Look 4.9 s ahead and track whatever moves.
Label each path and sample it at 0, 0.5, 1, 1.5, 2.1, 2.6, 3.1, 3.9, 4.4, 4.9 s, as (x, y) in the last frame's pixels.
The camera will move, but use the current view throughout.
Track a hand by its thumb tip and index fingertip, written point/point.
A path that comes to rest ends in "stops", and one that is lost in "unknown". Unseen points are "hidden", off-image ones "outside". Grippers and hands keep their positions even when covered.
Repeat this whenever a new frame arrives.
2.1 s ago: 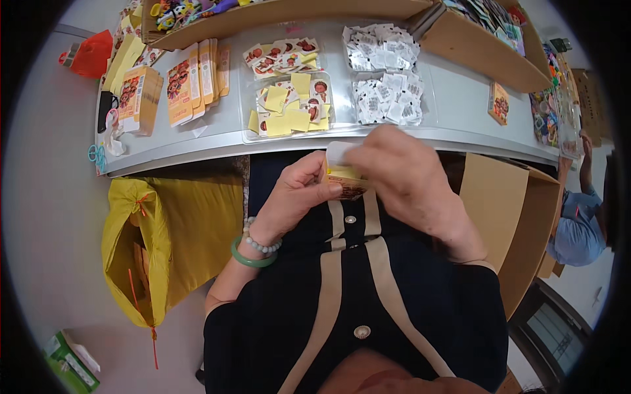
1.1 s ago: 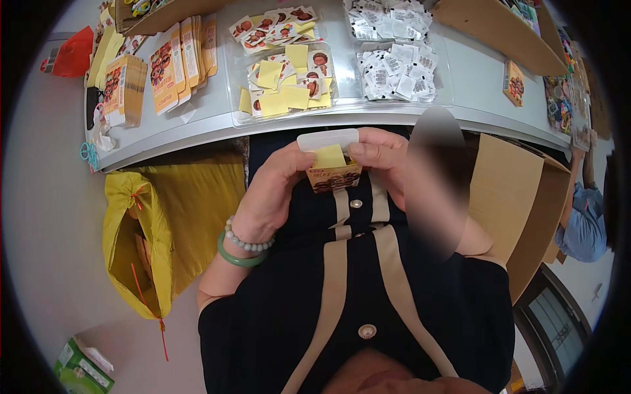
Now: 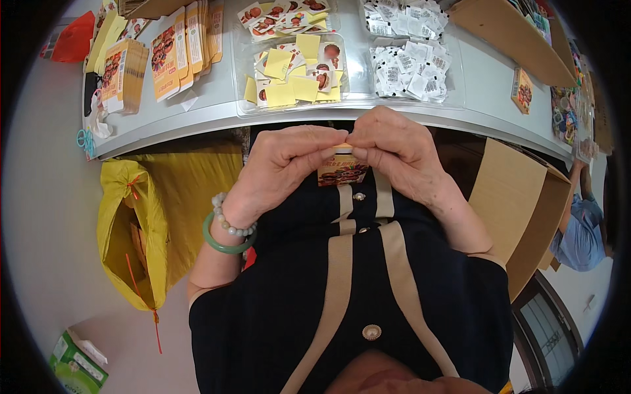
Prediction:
small orange printed carton: (342, 167) (342, 166) (341, 169) (342, 169) (347, 167) (344, 165) (339, 167) (357, 126) (528, 91) (520, 85)
left hand: (327, 149)/(340, 134) (329, 161)/(337, 137) (325, 164)/(335, 146) (323, 158)/(337, 143) (330, 159)/(344, 129) (331, 155)/(340, 128) (321, 155)/(327, 137) (328, 122)/(336, 94) (192, 115)/(180, 110) (166, 78)/(155, 82)
right hand: (361, 152)/(355, 143) (366, 156)/(359, 140) (363, 160)/(357, 146) (366, 161)/(358, 150) (364, 145)/(352, 134) (365, 154)/(350, 139) (363, 149)/(355, 141) (400, 133)/(403, 92) (500, 73)/(503, 60) (441, 61)/(438, 49)

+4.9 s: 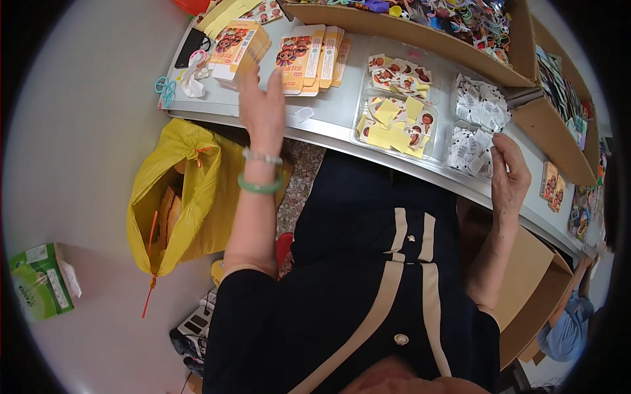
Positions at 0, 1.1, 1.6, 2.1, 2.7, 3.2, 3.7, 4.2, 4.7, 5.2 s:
small orange printed carton: (292, 61) (358, 173) (389, 185) (382, 184) (404, 190) (404, 189) (403, 205) (407, 209) stops
left hand: (283, 77)/(269, 75) (337, 151)/(361, 134) (360, 138)/(376, 128) (389, 176)/(385, 146) (407, 194)/(405, 167) (393, 184)/(392, 165) (393, 201)/(399, 187) (397, 205)/(404, 177) (403, 209)/(413, 177) (398, 210)/(406, 172)
right hand: (496, 151)/(497, 141) (422, 175)/(437, 143) (409, 187)/(427, 154) (414, 191)/(407, 177) (420, 199)/(417, 176) (420, 195)/(421, 173) (422, 208)/(423, 190) (428, 213)/(426, 197) (419, 203)/(421, 196) (429, 201)/(423, 191)

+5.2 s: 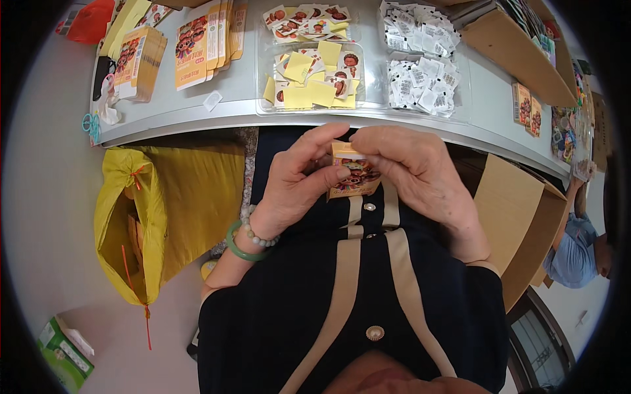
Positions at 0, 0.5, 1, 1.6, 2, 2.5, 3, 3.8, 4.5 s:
small orange printed carton: (353, 172) (355, 177) (327, 158) (371, 98) (368, 70) (378, 76) (390, 84) (393, 91) (362, 92)
left hand: (343, 174)/(341, 128) (343, 170)/(352, 148) (297, 125)/(304, 106) (396, 116)/(385, 74) (391, 90)/(379, 55) (403, 101)/(391, 61) (410, 109)/(403, 74) (411, 123)/(411, 76) (379, 119)/(375, 81)
right hand: (376, 155)/(365, 145) (385, 162)/(368, 148) (371, 144)/(352, 131) (493, 51)/(483, 41) (474, 30)/(466, 19) (462, 21)/(452, 4) (475, 25)/(465, 4) (481, 9)/(484, 11) (514, 23)/(512, 20)

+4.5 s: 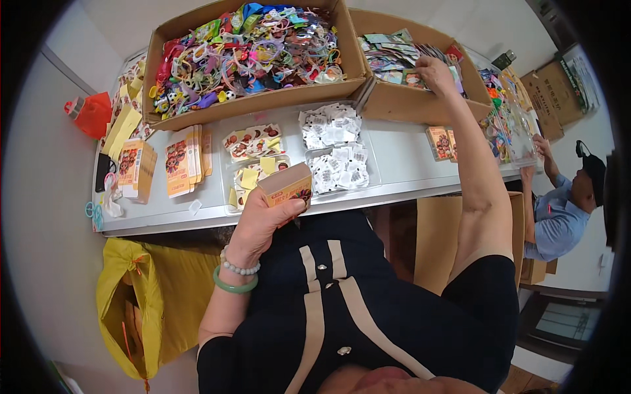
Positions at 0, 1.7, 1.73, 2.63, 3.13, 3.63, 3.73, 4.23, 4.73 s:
small orange printed carton: (289, 189) (304, 197) (296, 190) (249, 159) (283, 169) (294, 169) (285, 174) (290, 170) (302, 162)
green picture card: hidden (304, 194) (294, 183) (247, 154) (282, 161) hidden hidden hidden hidden
small white packet: hidden hidden hidden hidden (349, 146) (307, 146) (292, 154) hidden hidden
left hand: (301, 204)/(298, 178) (308, 217)/(308, 199) (304, 211)/(304, 192) (257, 169)/(250, 149) (287, 179)/(285, 158) (297, 184)/(299, 162) (292, 186)/(294, 166) (294, 181)/(298, 161) (302, 175)/(304, 155)
right hand: (413, 74)/(413, 71) (314, 156)/(314, 159) (315, 138)/(315, 141) (347, 136)/(343, 127) (358, 149)/(362, 147) (322, 147)/(324, 140) (312, 151)/(310, 144) (323, 138)/(317, 124) (335, 135)/(335, 117)

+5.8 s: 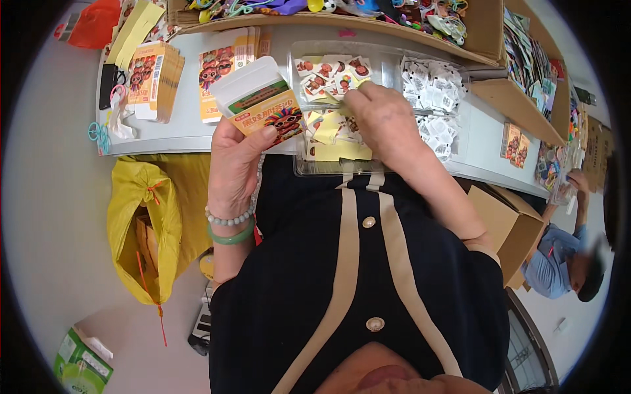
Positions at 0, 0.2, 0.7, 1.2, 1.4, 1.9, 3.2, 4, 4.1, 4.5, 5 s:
small orange printed carton: (264, 111) (276, 110) (324, 114) (353, 94) (355, 95) (369, 96) (377, 109) (382, 123) (376, 122) (375, 119) (394, 118)
green picture card: (258, 98) (272, 101) (312, 91) (352, 85) (355, 86) hidden (378, 96) hidden hidden hidden hidden
pale cream soft toy: hidden hidden hidden hidden hidden (451, 18) (484, 20) (406, 120) (407, 130) (399, 115) (399, 109)
left hand: (271, 131)/(263, 98) (283, 132)/(277, 100) (339, 136)/(335, 113) (352, 116)/(353, 80) (354, 114)/(356, 83) (367, 114)/(371, 88) (378, 126)/(380, 95) (392, 144)/(396, 115) (386, 144)/(393, 120) (385, 143)/(388, 123) (390, 134)/(387, 124)
right hand: (361, 113)/(351, 101) (369, 100)/(366, 97) (371, 125)/(351, 110) (436, 10)/(431, 4) (422, 27)/(427, 24) (476, 27)/(468, 15) (497, 20)/(481, 8) (429, 132)/(424, 117) (429, 140)/(421, 125) (418, 115)/(415, 106) (446, 127)/(440, 108)

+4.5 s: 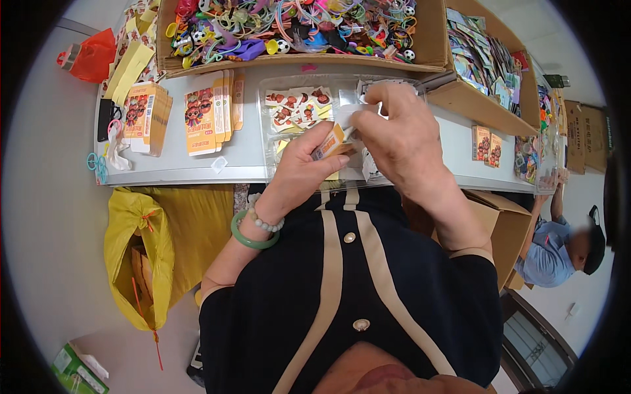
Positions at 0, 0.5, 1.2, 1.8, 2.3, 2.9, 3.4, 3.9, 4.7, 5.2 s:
small orange printed carton: (334, 141) (350, 138) (362, 184) (368, 207) (363, 209) (362, 207) (363, 207) (363, 207) (361, 204) (495, 149)
pale cream soft toy: (350, 134) (353, 129) (364, 178) hidden hidden hidden hidden hidden hidden hidden
left hand: (346, 161)/(346, 143) (347, 152)/(344, 144) (349, 161)/(367, 153) (365, 187)/(374, 179) (355, 181)/(363, 175) (354, 189)/(360, 176) (350, 186)/(358, 179) (350, 189)/(357, 180) (342, 187)/(352, 173) (225, 150)/(189, 134)
right hand: (369, 130)/(363, 123) (395, 137)/(388, 121) (383, 171)/(374, 173) (387, 204)/(381, 187) (380, 188)/(372, 185) (382, 191)/(373, 182) (381, 188)/(373, 184) (379, 193)/(371, 185) (377, 193)/(374, 179) (465, 134)/(466, 119)

